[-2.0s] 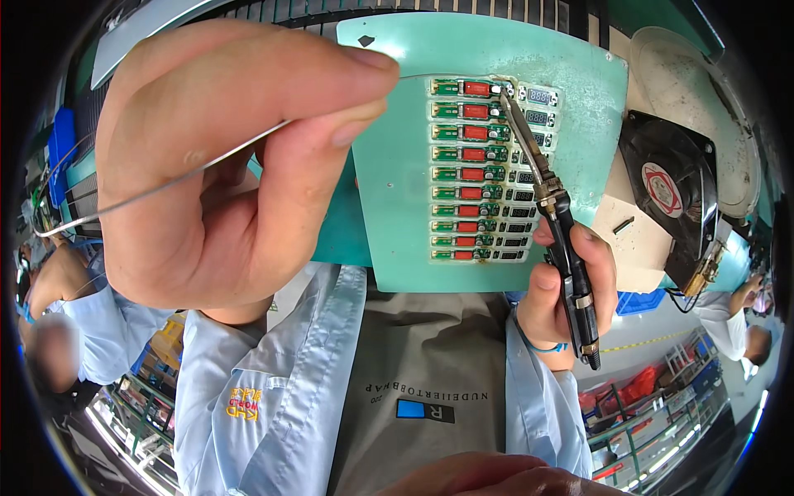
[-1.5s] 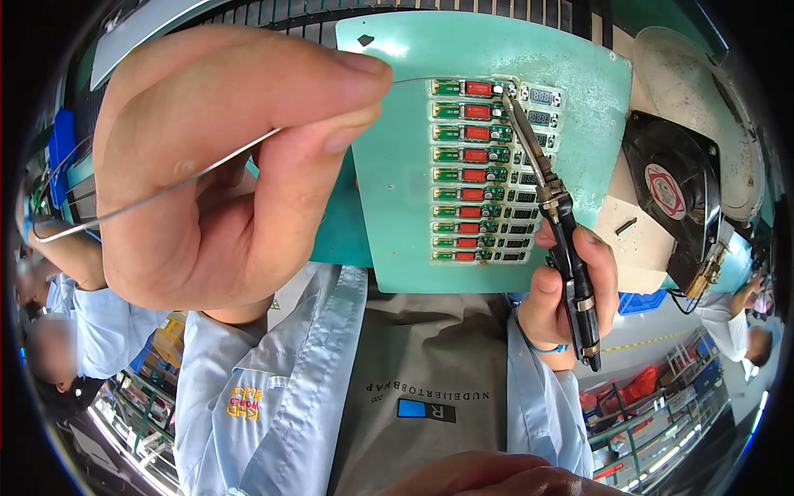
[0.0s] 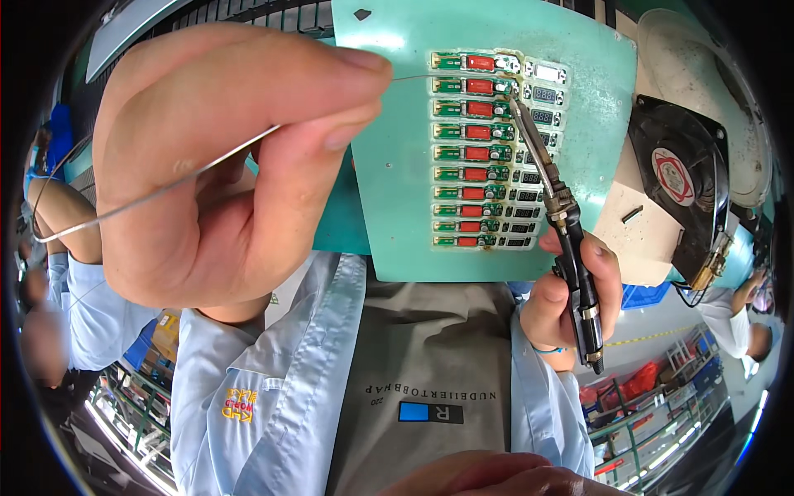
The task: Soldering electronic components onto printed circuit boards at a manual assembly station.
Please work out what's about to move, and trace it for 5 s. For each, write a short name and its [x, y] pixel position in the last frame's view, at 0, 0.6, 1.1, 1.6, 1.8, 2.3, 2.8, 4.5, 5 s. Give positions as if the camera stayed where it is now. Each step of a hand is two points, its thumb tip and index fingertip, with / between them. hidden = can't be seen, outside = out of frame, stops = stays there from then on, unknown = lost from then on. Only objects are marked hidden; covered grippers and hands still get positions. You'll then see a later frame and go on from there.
soldering iron with black handle: [566, 228] [564, 225] [563, 226] [573, 227] [576, 237] [561, 242] [558, 241] [553, 253] [550, 252]
thin silver solder wire: [236, 150] [244, 137] [263, 130] [242, 137] [241, 161] [276, 173] [290, 162] [322, 175] [332, 159]
left hand: [341, 97]/[331, 76] [362, 99]/[361, 79] [365, 91]/[362, 72] [352, 100]/[341, 80] [343, 123]/[342, 108] [348, 125]/[363, 114] [359, 123]/[374, 110] [390, 149]/[404, 137] [393, 138]/[407, 126]
right hand: [538, 282]/[585, 240] [530, 265]/[575, 237] [529, 266]/[575, 239] [536, 277]/[584, 254] [540, 286]/[588, 262] [531, 291]/[576, 250] [523, 279]/[565, 253] [521, 292]/[564, 265] [516, 292]/[560, 267]

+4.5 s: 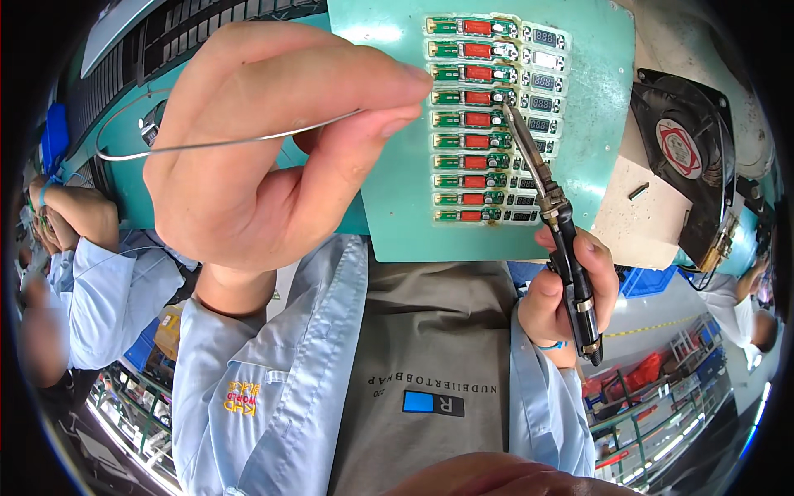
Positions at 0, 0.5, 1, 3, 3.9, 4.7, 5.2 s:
soldering iron with black handle: [561, 227] [558, 226] [572, 239] [558, 252] [550, 254] [557, 268] [545, 266]
thin silver solder wire: [310, 126] [322, 113] [303, 140] hidden [369, 157] [371, 176] [379, 175]
left hand: [385, 100]/[399, 81] [388, 92]/[401, 74] [374, 109]/[386, 93] unknown
right hand: [529, 270]/[573, 240] [524, 270]/[569, 242] [536, 293]/[587, 267] [531, 315]/[577, 271] [519, 300]/[559, 270] [529, 331]/[574, 284] [520, 313]/[560, 273]

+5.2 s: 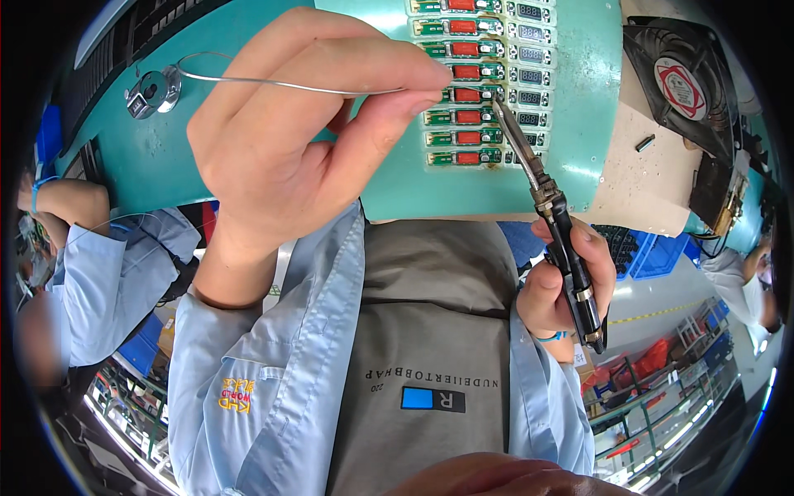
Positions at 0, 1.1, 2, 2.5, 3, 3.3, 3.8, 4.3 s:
soldering iron with black handle: [556, 219] [571, 227] [551, 232] [546, 230] [546, 232] [555, 236] [546, 246] [544, 244]
thin silver solder wire: [354, 93] [356, 107] [367, 104] [373, 102] [372, 98] [367, 108] [383, 125] [393, 124]
right hand: [531, 275]/[572, 229] [544, 300]/[589, 247] [522, 278]/[565, 245] [517, 274]/[560, 245] [519, 287]/[562, 242] [521, 282]/[566, 253] [517, 285]/[557, 259] [515, 281]/[555, 255]

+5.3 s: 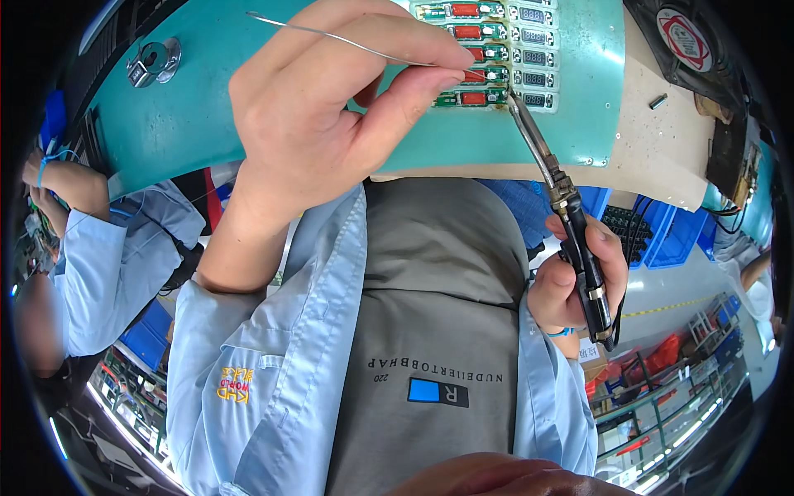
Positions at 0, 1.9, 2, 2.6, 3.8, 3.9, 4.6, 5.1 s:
soldering iron with black handle: [569, 213] [611, 239] [618, 241] [719, 217] [731, 117] stops
thin silver solder wire: [387, 56] [388, 59] [389, 58] [194, 12] [253, 45] [275, 34] [234, 38] [182, 79]
green circuit board fixture with orange hinged lid: [481, 20] [481, 20] [481, 20] [481, 20] [481, 20] [477, 10] [480, 30] [511, 38]
left hand: [446, 70]/[458, 51] [446, 76]/[466, 63] [444, 75]/[464, 60] outside [300, 46]/[301, 23] [327, 45]/[323, 24] [297, 35]/outside [241, 67]/outside
right hand: [548, 270]/[588, 227] [594, 314]/[629, 263] [600, 314]/[634, 264] [702, 219]/[718, 207] [658, 134]/[651, 97] [626, 122]/[624, 89] [613, 186]/[620, 162] [643, 270]/[660, 234]

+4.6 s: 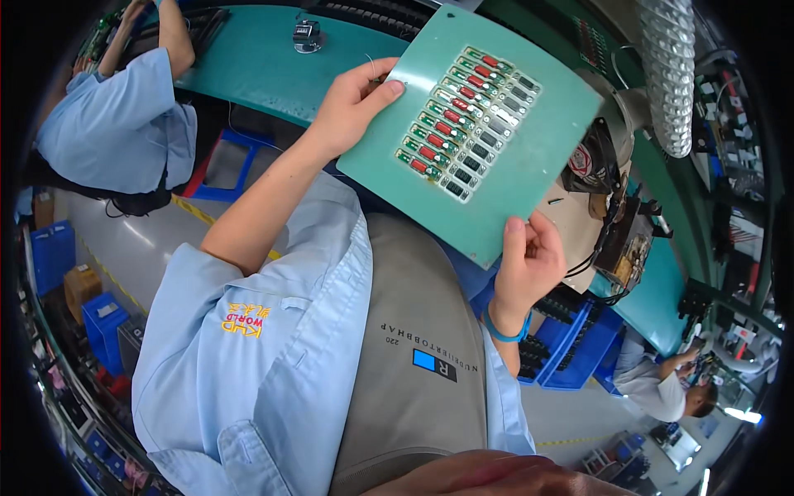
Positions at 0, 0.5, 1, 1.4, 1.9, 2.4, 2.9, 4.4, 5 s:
thin silver solder wire: [371, 66] [361, 61] [373, 65] [354, 59] [352, 62] [495, 155] [512, 123] [375, 109] [386, 110]
green circuit board fixture with orange hinged lid: [469, 128] [480, 129] [474, 142] [463, 119] [482, 133] [513, 224] [480, 212] [462, 112] [467, 113]
left hand: [398, 88]/[408, 69] [391, 81]/[407, 57] [396, 89]/[412, 76] [389, 74]/[403, 61] [416, 130]/[441, 86] [471, 215]/[503, 206] [478, 186]/[490, 179] [382, 115]/[407, 111] [381, 129]/[412, 122]
right hand: [511, 220]/[518, 211] [524, 245]/[536, 234] [530, 258]/[538, 238] [516, 233]/[522, 214] [494, 199]/[504, 174] [562, 259]/[540, 237] [562, 227]/[547, 214] [534, 195]/[549, 171] [521, 186]/[535, 163]

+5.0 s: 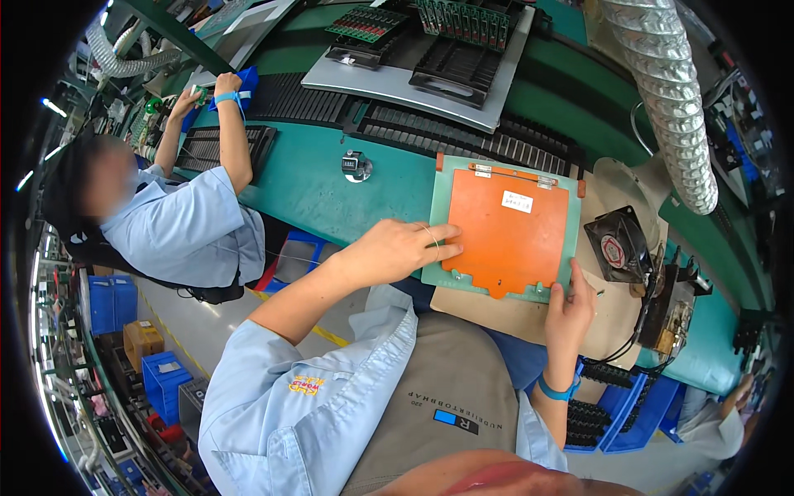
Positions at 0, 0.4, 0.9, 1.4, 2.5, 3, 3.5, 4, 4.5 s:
thin silver solder wire: [434, 238] [461, 247] [459, 241] [446, 233] [413, 251] [416, 68] [427, 66] [469, 138] hidden
left hand: [432, 256]/[458, 249] [454, 270]/[454, 259] [456, 267]/[456, 261] [455, 263]/[451, 251] [423, 256]/[436, 230] [454, 96]/[459, 80] [459, 90]/[454, 74] [485, 184]/[495, 149] [496, 257]/[533, 207]
right hand: [562, 286]/[573, 262] [529, 293]/[536, 286] [539, 287]/[545, 281] [529, 296]/[534, 282] [550, 303]/[574, 266] [540, 276]/[551, 243] [538, 288]/[545, 263] [536, 286]/[541, 263] [552, 283]/[553, 264]

